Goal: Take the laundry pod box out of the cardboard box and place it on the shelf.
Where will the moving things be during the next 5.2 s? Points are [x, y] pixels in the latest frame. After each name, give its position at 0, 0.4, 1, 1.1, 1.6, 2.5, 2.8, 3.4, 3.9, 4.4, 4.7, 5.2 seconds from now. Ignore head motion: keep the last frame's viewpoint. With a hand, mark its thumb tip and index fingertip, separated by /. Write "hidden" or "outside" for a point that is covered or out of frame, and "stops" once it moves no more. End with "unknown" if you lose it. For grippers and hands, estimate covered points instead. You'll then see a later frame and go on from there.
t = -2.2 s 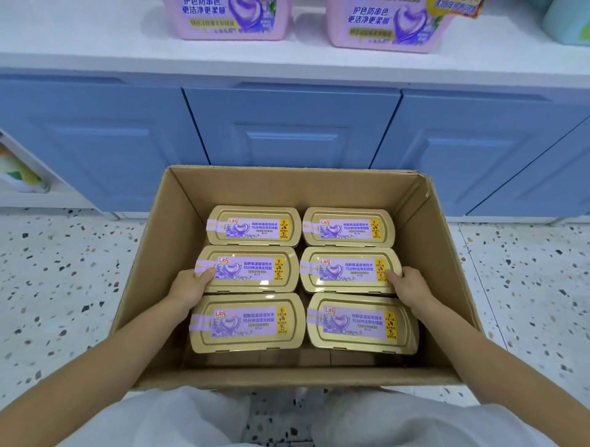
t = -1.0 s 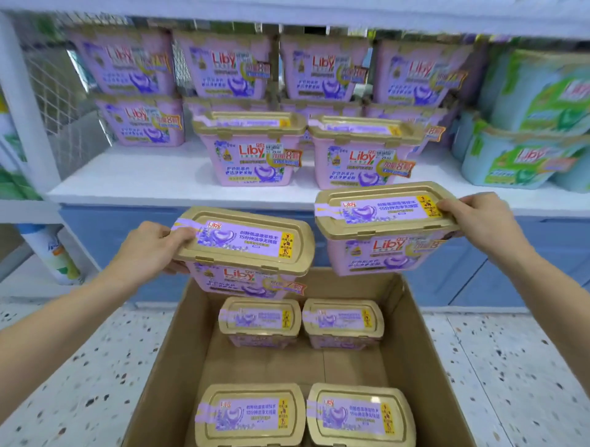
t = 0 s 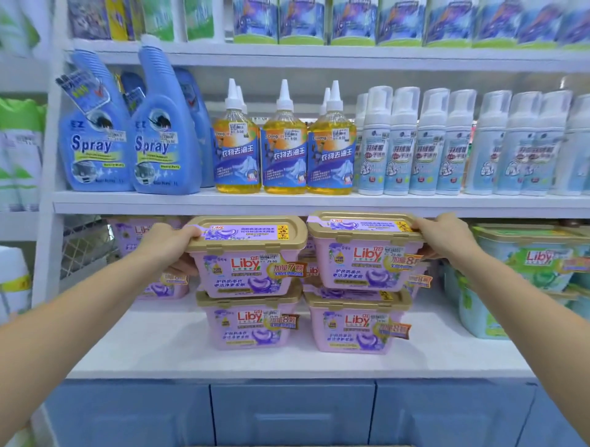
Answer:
pink laundry pod box with gold lid: [246, 256] [249, 259] [247, 261] [247, 261] [251, 259] [302, 248] [309, 246] [312, 243] [318, 243] stops
pink laundry pod box with gold lid: [366, 252] [363, 264] [364, 264] [364, 264] [370, 262] [411, 253] [415, 250] [418, 248] stops
pink laundry pod box with gold lid: [249, 320] [249, 320] [249, 320] [249, 320] [251, 320] [302, 302] [308, 298] [311, 296] [312, 290] stops
pink laundry pod box with gold lid: [357, 323] [357, 323] [357, 323] [357, 323] [360, 323] [401, 306] [405, 302] [407, 300] [418, 294] stops
left hand: [201, 233]/[200, 250] [209, 233]/[205, 251] [193, 256]/[202, 274] [207, 293]/[201, 296] [236, 335]/[220, 322] [291, 313]/[276, 303] [297, 309]/[283, 298] [301, 309]/[286, 296] [264, 356]/[256, 334] outside outside outside
right hand: [405, 218]/[417, 238] [403, 233]/[410, 251] [437, 253]/[414, 265] [433, 286]/[420, 289] [365, 334]/[376, 320] [412, 316]/[414, 303] [415, 312]/[419, 299] [418, 309]/[425, 313] [439, 354]/[446, 342] outside outside outside

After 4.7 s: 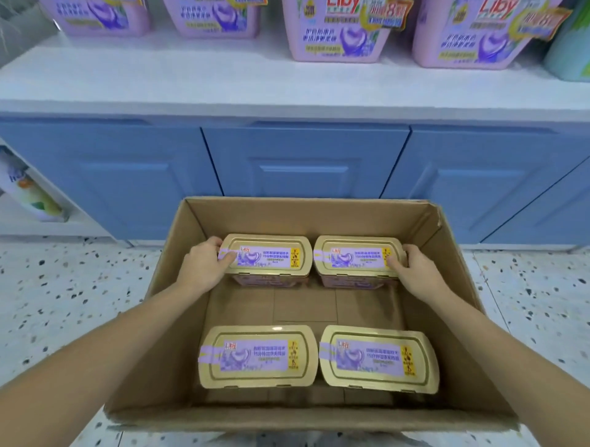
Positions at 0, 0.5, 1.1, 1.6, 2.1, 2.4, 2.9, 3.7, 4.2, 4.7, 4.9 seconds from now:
pink laundry pod box with gold lid: [265, 260] [264, 259] [256, 255] [232, 165] [217, 30] [232, 39] [236, 54] stops
pink laundry pod box with gold lid: [360, 261] [360, 261] [369, 259] [425, 159] [438, 34] [414, 32] [404, 56] stops
pink laundry pod box with gold lid: [379, 359] [379, 359] [379, 359] [379, 359] hidden hidden hidden [376, 359] [368, 358] stops
left hand: [233, 250]/[221, 246] [233, 252]/[232, 259] [219, 237]/[219, 250] [153, 131]/[162, 158] outside/[138, 7] outside/[158, 9] outside/[162, 31] [227, 335]/[204, 312] [218, 350]/[215, 353] [213, 331]/[212, 337] [214, 327]/[211, 337]
right hand: [387, 256]/[401, 247] [388, 254]/[393, 263] [412, 245]/[413, 256] [506, 112]/[495, 149] outside/[514, 17] outside/[498, 1] outside/[484, 36] [401, 335]/[420, 326] [400, 351]/[413, 342] [401, 339]/[409, 351] [402, 331]/[408, 347]

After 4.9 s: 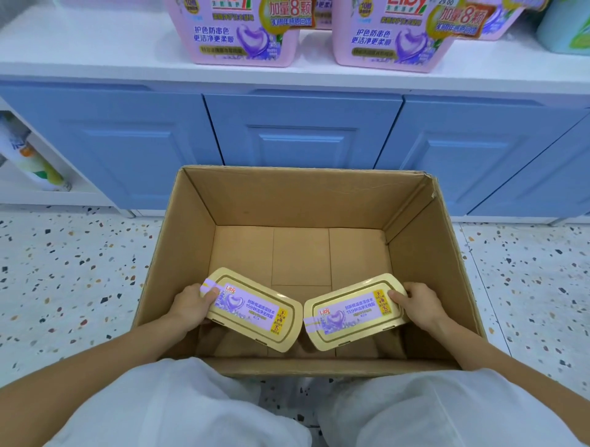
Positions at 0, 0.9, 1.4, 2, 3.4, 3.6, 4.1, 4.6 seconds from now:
pink laundry pod box with gold lid: [235, 26] [235, 26] [235, 26] [235, 26] [235, 26] [235, 26] [235, 25] [237, 45]
pink laundry pod box with gold lid: [396, 30] [396, 30] [396, 30] [396, 30] [396, 30] [396, 30] [402, 30] [401, 42]
pink laundry pod box with gold lid: [252, 310] [233, 168] outside outside outside outside outside outside
pink laundry pod box with gold lid: [356, 312] [419, 162] outside outside outside outside outside outside
left hand: [217, 287]/[215, 296] [168, 136]/[163, 170] outside outside outside outside outside [231, 31]/outside
right hand: [389, 291]/[393, 304] [484, 128]/[495, 168] outside outside outside outside outside [416, 45]/[430, 25]

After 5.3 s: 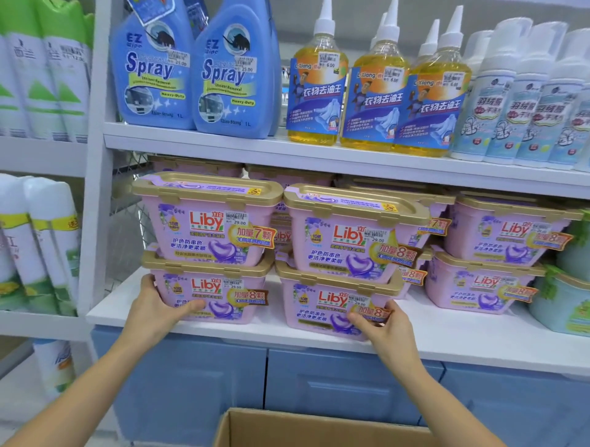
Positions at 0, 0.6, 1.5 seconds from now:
pink laundry pod box with gold lid: [208, 288] [163, 270] [173, 253]
pink laundry pod box with gold lid: [336, 300] [281, 280] [278, 262]
pink laundry pod box with gold lid: [209, 219] [159, 206] [169, 196]
pink laundry pod box with gold lid: [353, 234] [291, 219] [287, 207]
left hand: [207, 300]/[173, 275] [165, 283]/[144, 268] [172, 262]/[144, 252]
right hand: [347, 316]/[362, 302] [290, 292]/[309, 276] [287, 272]/[305, 261]

